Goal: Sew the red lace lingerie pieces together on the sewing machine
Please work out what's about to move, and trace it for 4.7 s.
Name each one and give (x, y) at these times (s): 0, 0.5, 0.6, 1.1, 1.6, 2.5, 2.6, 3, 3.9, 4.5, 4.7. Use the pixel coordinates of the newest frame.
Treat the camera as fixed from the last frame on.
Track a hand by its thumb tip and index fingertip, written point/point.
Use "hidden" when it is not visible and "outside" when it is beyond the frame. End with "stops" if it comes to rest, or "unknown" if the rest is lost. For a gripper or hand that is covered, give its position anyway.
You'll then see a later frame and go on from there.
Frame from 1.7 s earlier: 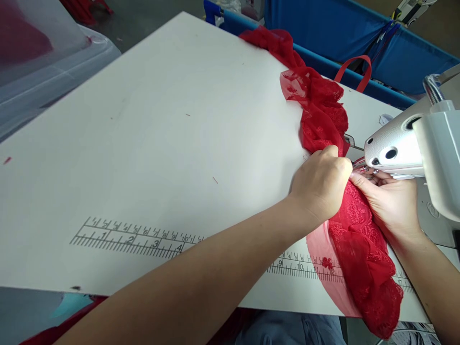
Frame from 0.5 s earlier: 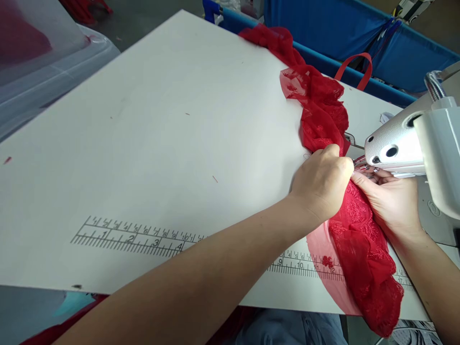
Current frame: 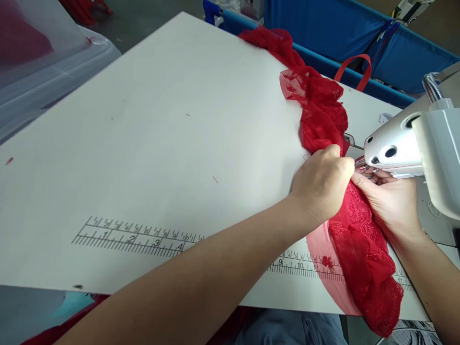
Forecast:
small metal thread snips: hidden hidden hidden (424, 241) outside outside outside outside hidden hidden hidden
left hand: (333, 173)/(339, 183) (323, 177)/(333, 187) (324, 184)/(332, 198) (427, 259)/(405, 261) outside/(437, 293) outside/(434, 287) outside/(435, 291) (430, 278)/(436, 293) (334, 170)/(338, 182) (327, 171)/(329, 182) (326, 170)/(330, 183)

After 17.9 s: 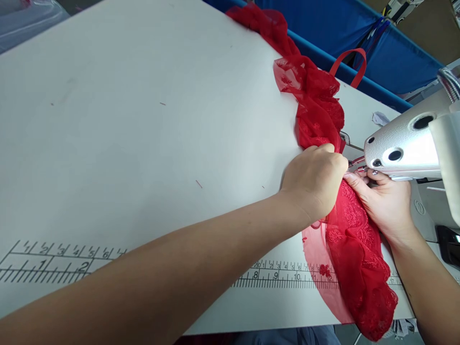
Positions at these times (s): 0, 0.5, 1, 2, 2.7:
left hand: (326, 170)/(331, 184) (330, 171)/(333, 185) (327, 169)/(332, 184) (330, 171)/(343, 175) (329, 170)/(343, 176)

